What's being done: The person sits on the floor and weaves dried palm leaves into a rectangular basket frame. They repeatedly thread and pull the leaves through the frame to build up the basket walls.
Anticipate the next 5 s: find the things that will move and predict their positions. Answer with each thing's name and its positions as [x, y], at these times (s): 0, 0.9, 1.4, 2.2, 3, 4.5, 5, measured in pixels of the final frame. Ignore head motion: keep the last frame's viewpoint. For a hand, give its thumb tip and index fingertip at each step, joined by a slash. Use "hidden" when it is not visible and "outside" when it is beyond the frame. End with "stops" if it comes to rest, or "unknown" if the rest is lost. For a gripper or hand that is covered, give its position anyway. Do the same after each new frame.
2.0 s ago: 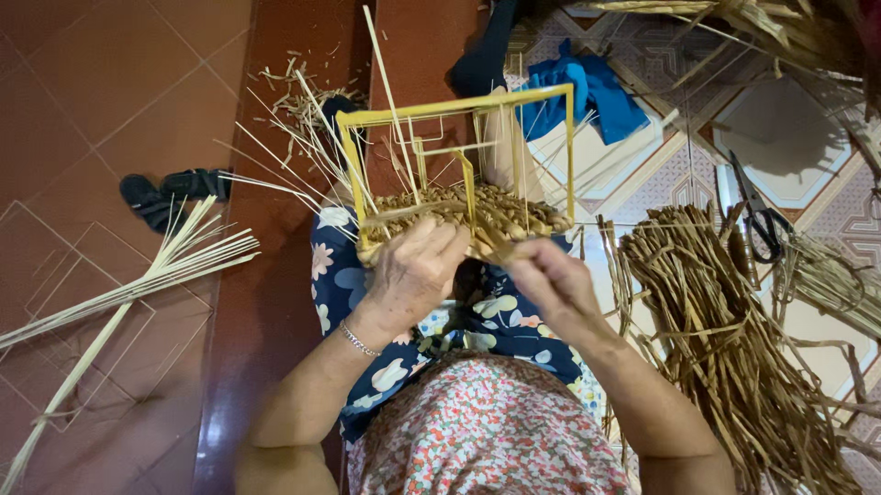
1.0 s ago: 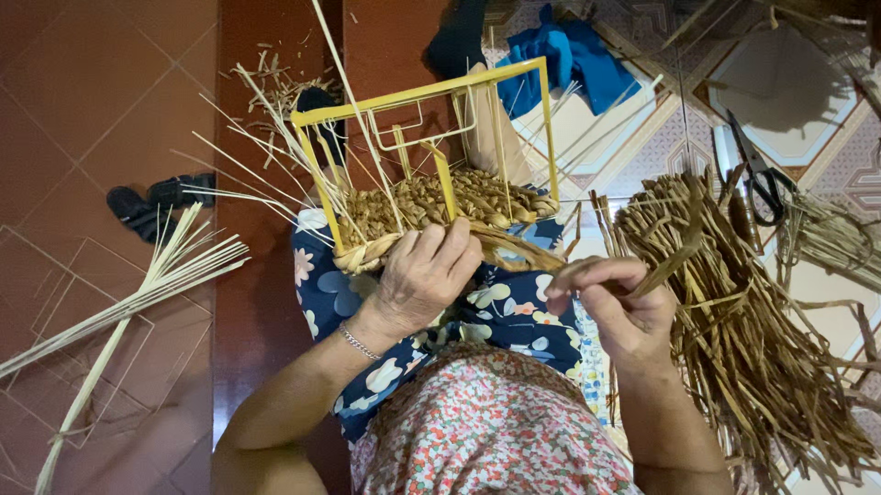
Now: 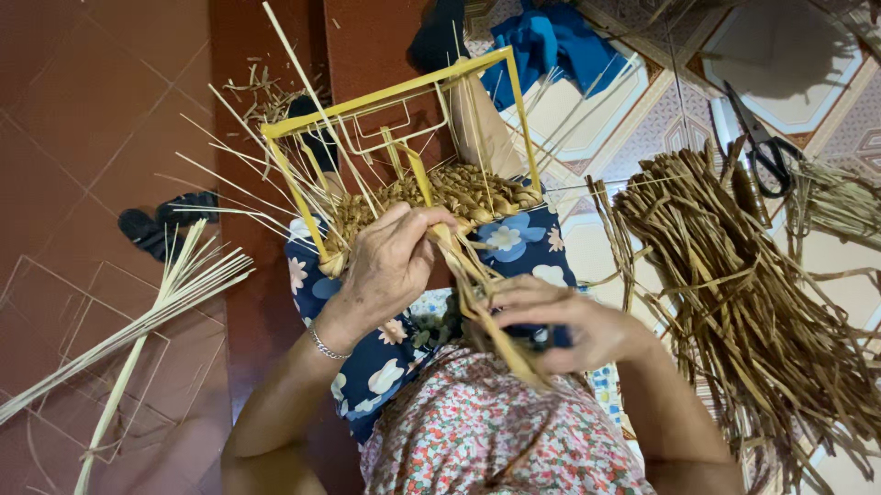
dried leaf weaving strands: [479, 296] [506, 266] [495, 253] [477, 201] [477, 218] [494, 226] [495, 203]
left hand: [427, 235]/[447, 220] [447, 219]/[461, 205] [449, 216]/[445, 201] [473, 230]/[471, 216] [460, 210]/[456, 212] [468, 225]/[495, 199] [470, 223]/[476, 221]
right hand: [534, 354]/[502, 321] [501, 256]/[503, 244] [497, 256]/[499, 245] [487, 231]/[480, 193] [494, 217]/[512, 211] [509, 256]/[497, 234] [519, 226]/[507, 195]

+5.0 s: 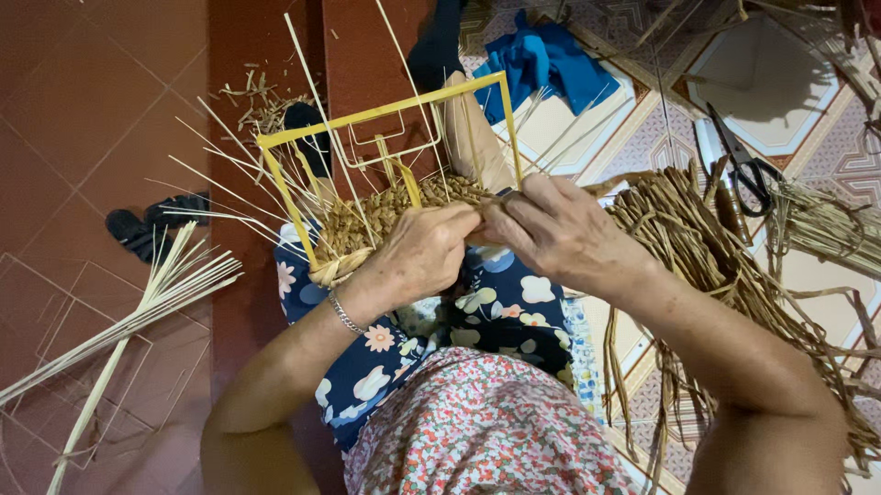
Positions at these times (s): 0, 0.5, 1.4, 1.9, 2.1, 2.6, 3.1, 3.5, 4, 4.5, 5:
yellow rectangular basket frame with woven leaves: [402, 179] [397, 180] [399, 186] [400, 185] [399, 184] [396, 185] [392, 175] [391, 172] [393, 180] [393, 198] [393, 198]
dried leaf weaving strands: [482, 217] [490, 230] [492, 237] [494, 247] [496, 245] [499, 242] [489, 226] [487, 226] [499, 234] [497, 259] [500, 261]
single long dried palm leaf: [610, 330] [610, 330] [610, 330] [610, 330] [610, 330] [610, 330] [610, 330] [610, 330] [626, 327] [637, 325] [617, 232]
left hand: [458, 236]/[463, 234] [488, 244]/[469, 236] [476, 216]/[467, 203] [475, 219]/[470, 186] [477, 220]/[471, 185] [476, 219]/[468, 174] [468, 195]/[455, 137] [472, 187]/[456, 181] [477, 205]/[466, 196] [462, 237]/[460, 232] [463, 244]/[464, 239]
right hand: [504, 240]/[493, 210] [493, 215]/[489, 223] [505, 246]/[521, 241] [520, 238]/[518, 244] [525, 226]/[519, 237] [501, 214]/[512, 217] [483, 181]/[491, 179] [486, 179]/[493, 177] [561, 199]/[560, 189] [643, 241]/[649, 238] [598, 201]/[612, 204]

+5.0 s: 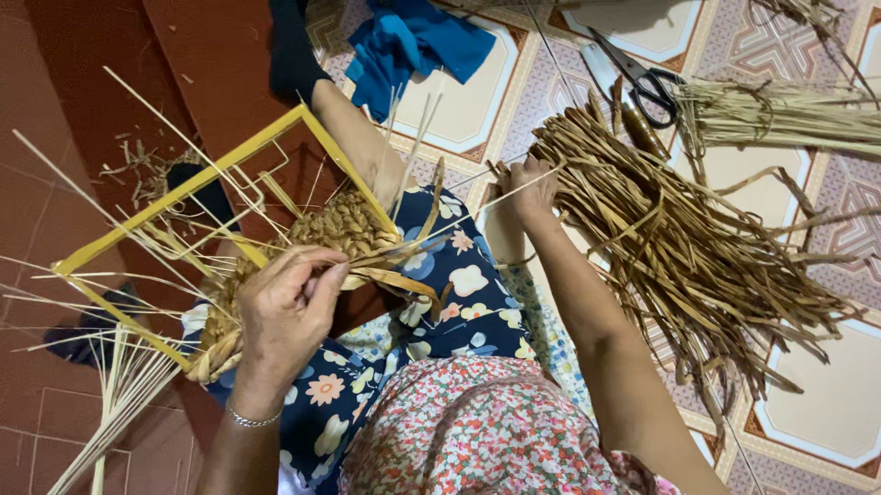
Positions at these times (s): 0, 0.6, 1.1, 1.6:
yellow rectangular basket frame with woven leaves: [241, 245] [239, 240] [240, 240] [247, 225]
dried leaf weaving strands: [385, 264] [380, 255] [385, 254] [375, 241]
single long dried palm leaf: [512, 186] [484, 178] [482, 240] [475, 241]
right hand: [493, 157]/[508, 156] [468, 146]/[477, 149] [477, 231]/[477, 228] [481, 246]/[471, 241]

